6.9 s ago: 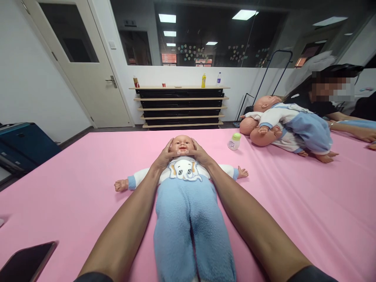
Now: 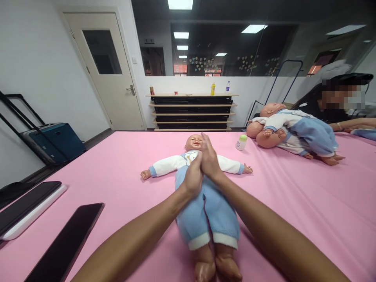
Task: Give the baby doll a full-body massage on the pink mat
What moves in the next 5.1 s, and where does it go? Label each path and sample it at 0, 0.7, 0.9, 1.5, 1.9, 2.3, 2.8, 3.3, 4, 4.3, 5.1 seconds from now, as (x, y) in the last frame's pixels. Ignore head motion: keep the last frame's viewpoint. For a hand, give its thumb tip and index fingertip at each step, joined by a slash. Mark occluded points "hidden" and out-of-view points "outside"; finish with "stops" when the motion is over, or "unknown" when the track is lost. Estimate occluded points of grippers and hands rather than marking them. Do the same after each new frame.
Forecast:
left hand: (201, 152)/(212, 149) (204, 160)/(206, 154) (202, 159)/(205, 154) (194, 155)/(199, 156) (198, 159)/(202, 156) (204, 166)/(207, 163) (197, 162)/(204, 157) (192, 161)/(196, 156) (203, 164)/(208, 160) (196, 157)/(200, 155) (198, 163)/(201, 158)
right hand: (203, 144)/(201, 135) (194, 162)/(191, 154) (202, 157)/(197, 155) (197, 172)/(189, 170) (196, 163)/(190, 156) (206, 161)/(202, 155) (205, 163)/(199, 160) (198, 166)/(190, 160) (208, 161)/(204, 154) (203, 164)/(198, 159) (201, 162)/(199, 154)

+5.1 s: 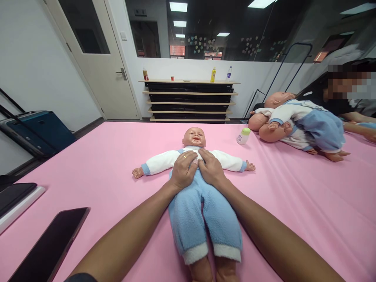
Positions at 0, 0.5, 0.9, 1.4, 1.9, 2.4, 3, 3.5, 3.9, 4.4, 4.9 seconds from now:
left hand: (197, 161)/(200, 156) (200, 158)/(205, 154) (186, 152)/(191, 151) (198, 162)/(199, 152) (197, 163)/(194, 151) (191, 163)/(192, 153) (203, 179)/(206, 159) (199, 167)/(200, 156) (190, 163)/(187, 153) (196, 173)/(200, 159) (194, 164)/(196, 154)
right hand: (200, 159)/(197, 150) (205, 158)/(202, 149) (194, 170)/(186, 165) (193, 168)/(187, 154) (192, 167)/(193, 152) (197, 166)/(201, 152) (195, 166)/(195, 152) (200, 166)/(204, 153) (194, 173)/(188, 165) (197, 165)/(198, 152) (201, 168)/(197, 158)

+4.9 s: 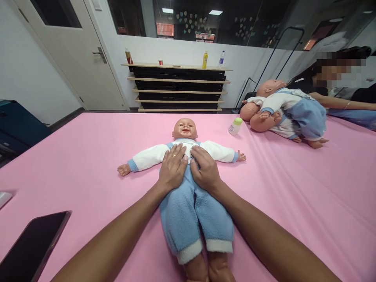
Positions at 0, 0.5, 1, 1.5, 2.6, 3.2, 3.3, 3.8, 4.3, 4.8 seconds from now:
left hand: (186, 158)/(187, 147) (183, 162)/(184, 148) (190, 162)/(193, 152) (179, 156)/(178, 146) (182, 156)/(184, 147) (186, 165)/(188, 151) (188, 167)/(191, 152) (187, 159)/(190, 149) (184, 162)/(184, 148) (192, 168)/(197, 156)
right hand: (193, 161)/(189, 152) (183, 164)/(181, 149) (196, 158)/(197, 145) (186, 167)/(179, 156) (188, 168)/(181, 160) (189, 159)/(189, 146) (193, 157)/(193, 145) (193, 162)/(187, 153) (188, 159)/(185, 148) (200, 155)/(199, 145)

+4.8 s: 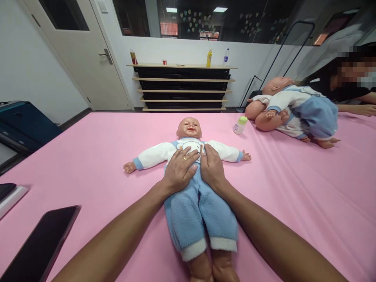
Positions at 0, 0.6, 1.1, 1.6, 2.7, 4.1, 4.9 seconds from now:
left hand: (196, 166)/(202, 155) (186, 156)/(184, 144) (195, 167)/(198, 151) (197, 163)/(202, 152) (198, 168)/(203, 156) (199, 168)/(203, 153) (188, 160)/(187, 146)
right hand: (204, 154)/(203, 144) (190, 164)/(183, 156) (197, 155)/(196, 144) (203, 157)/(198, 147) (204, 154)/(205, 144) (205, 153)/(207, 143) (193, 158)/(188, 148)

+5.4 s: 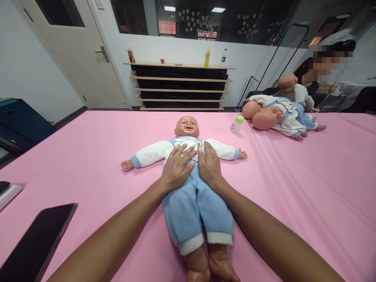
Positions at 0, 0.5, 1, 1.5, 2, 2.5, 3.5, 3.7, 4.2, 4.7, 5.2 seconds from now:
left hand: (194, 162)/(199, 152) (184, 154)/(184, 144) (192, 164)/(194, 150) (186, 154)/(188, 145) (189, 160)/(189, 146) (191, 158)/(195, 148) (196, 166)/(201, 154) (191, 158)/(195, 148) (185, 157)/(182, 142) (195, 164)/(199, 151) (185, 154)/(184, 144)
right hand: (201, 150)/(204, 141) (188, 162)/(181, 155) (194, 153)/(196, 142) (191, 162)/(185, 155) (190, 156)/(189, 143) (202, 153)/(198, 144) (202, 151)/(201, 142) (200, 154)/(195, 146) (187, 160)/(182, 148) (199, 152)/(200, 143) (189, 164)/(182, 157)

